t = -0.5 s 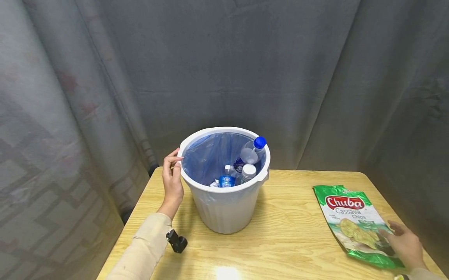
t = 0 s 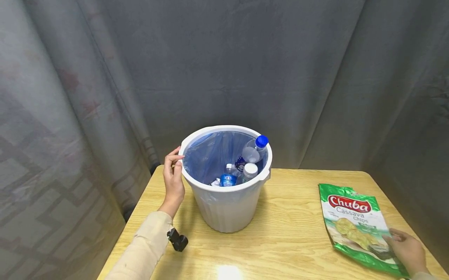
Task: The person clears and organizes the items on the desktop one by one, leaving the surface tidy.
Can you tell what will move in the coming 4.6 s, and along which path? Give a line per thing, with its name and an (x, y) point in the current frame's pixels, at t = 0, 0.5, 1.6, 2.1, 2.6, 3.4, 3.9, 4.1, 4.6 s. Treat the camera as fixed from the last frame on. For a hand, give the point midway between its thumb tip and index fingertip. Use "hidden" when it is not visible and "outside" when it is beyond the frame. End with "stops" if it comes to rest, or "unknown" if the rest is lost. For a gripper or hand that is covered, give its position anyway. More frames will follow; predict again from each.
green Chuba cassava chips bag: (358, 226) hidden (357, 189) hidden hidden (389, 228) (397, 220) (404, 212) (402, 222)
left hand: (182, 161) (181, 161) (183, 162) (212, 170) (234, 167) (262, 206) (284, 207) (290, 200) (304, 193)

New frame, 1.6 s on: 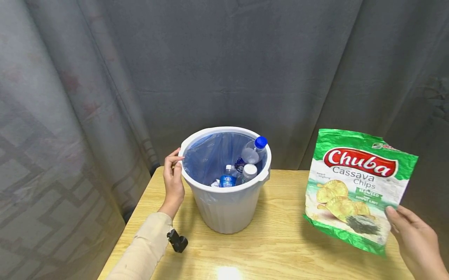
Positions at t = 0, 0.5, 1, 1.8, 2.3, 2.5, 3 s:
green Chuba cassava chips bag: (354, 189) hidden hidden (363, 195) (365, 194) (365, 189) (366, 198)
left hand: (183, 163) (212, 171) (233, 168) (262, 207) (284, 207) (290, 201) (303, 193)

